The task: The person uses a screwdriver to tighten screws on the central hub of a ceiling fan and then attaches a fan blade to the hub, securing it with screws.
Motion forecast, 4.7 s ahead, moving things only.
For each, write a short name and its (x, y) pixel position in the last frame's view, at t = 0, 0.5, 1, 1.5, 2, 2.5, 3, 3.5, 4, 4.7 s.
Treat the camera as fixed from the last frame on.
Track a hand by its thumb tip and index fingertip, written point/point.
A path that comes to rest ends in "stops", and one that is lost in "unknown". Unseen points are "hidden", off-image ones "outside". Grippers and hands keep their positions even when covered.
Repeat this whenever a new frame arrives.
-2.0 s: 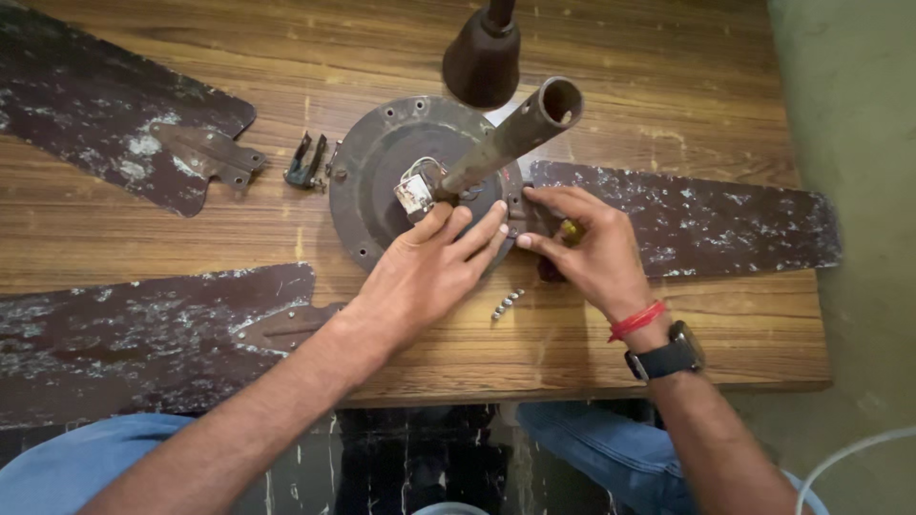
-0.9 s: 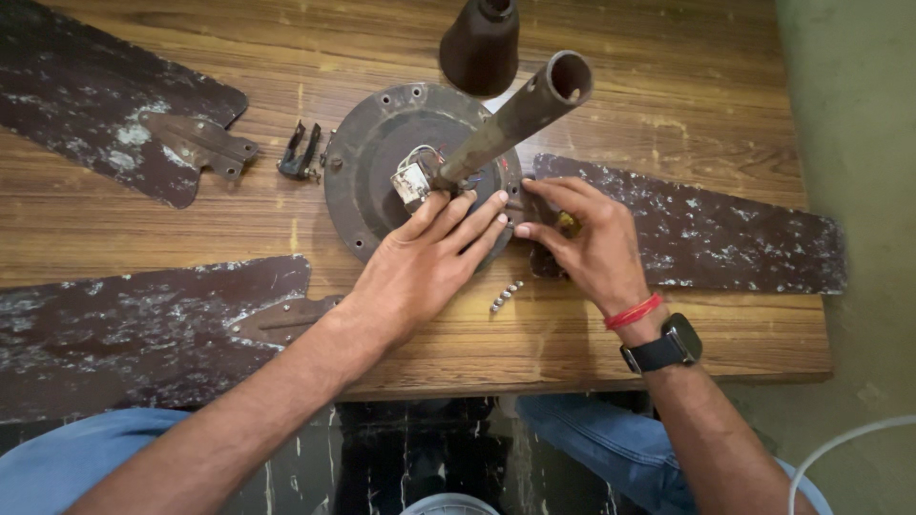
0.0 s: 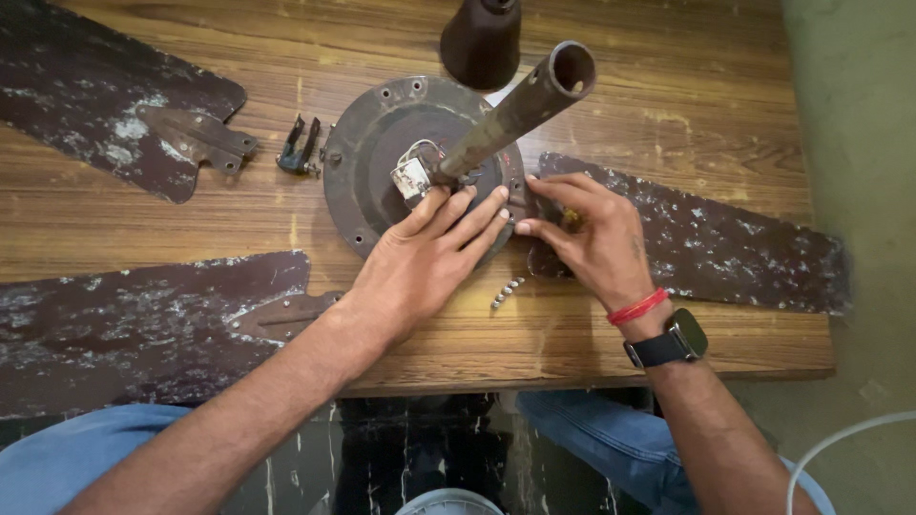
yellow-handled screwdriver: (570, 217) (570, 218) (568, 219) (566, 217) (567, 218) (568, 218) (572, 268) (579, 255) (588, 240) (569, 209)
small metal screw: (521, 279) (521, 279) (521, 279) (521, 279) (521, 279) (521, 279) (521, 279) (518, 282) (522, 247) (528, 193)
right hand: (517, 232)/(528, 181) (522, 234)/(530, 179) (522, 232)/(530, 177) (520, 230)/(530, 178) (521, 231)/(531, 180) (524, 232)/(533, 179) (544, 293)/(534, 274) (532, 292)/(525, 277) (548, 249)/(540, 230) (534, 197)/(532, 179)

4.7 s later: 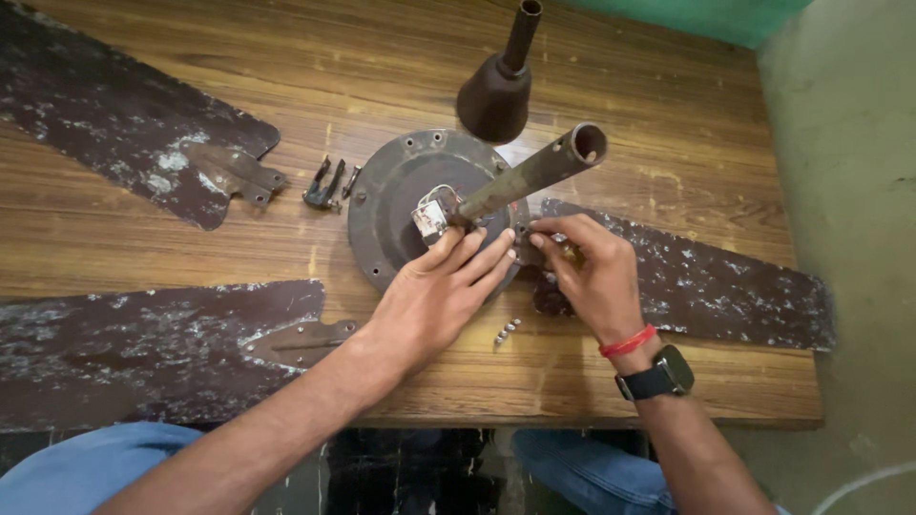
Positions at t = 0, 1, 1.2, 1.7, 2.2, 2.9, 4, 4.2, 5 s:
yellow-handled screwdriver: (570, 252) (562, 252) (561, 253) (562, 250) (578, 244) (585, 251) (564, 221) (563, 220) (556, 223)
right hand: (538, 239)/(537, 223) (531, 239)/(529, 222) (533, 237)/(529, 220) (529, 235)/(535, 223) (535, 234)/(547, 214) (597, 213)/(592, 195) (571, 223)/(604, 198) (569, 223)/(598, 201) (561, 229)/(580, 204)

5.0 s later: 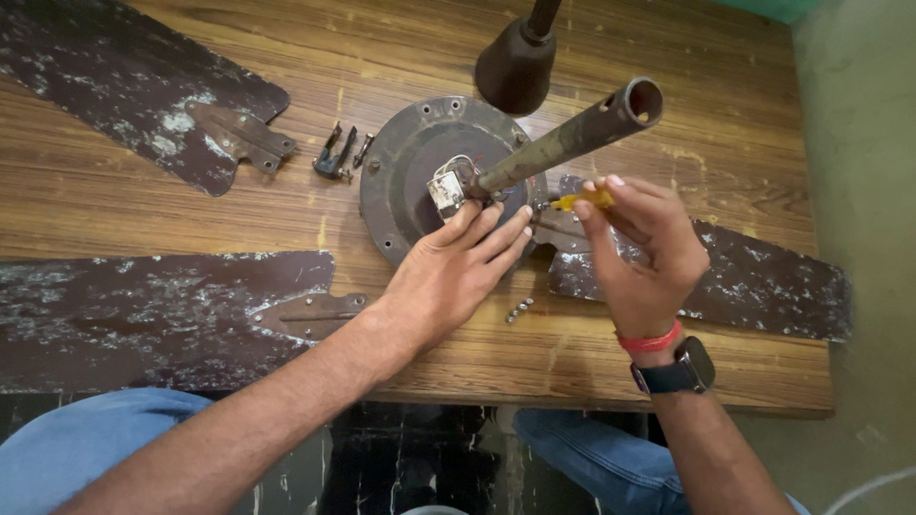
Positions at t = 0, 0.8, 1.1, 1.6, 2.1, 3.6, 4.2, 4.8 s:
right hand: (584, 208)/(607, 181) (591, 206)/(608, 188) (594, 210)/(615, 192) (597, 204)/(615, 193) (599, 205)/(615, 194) (600, 206)/(618, 204) stops

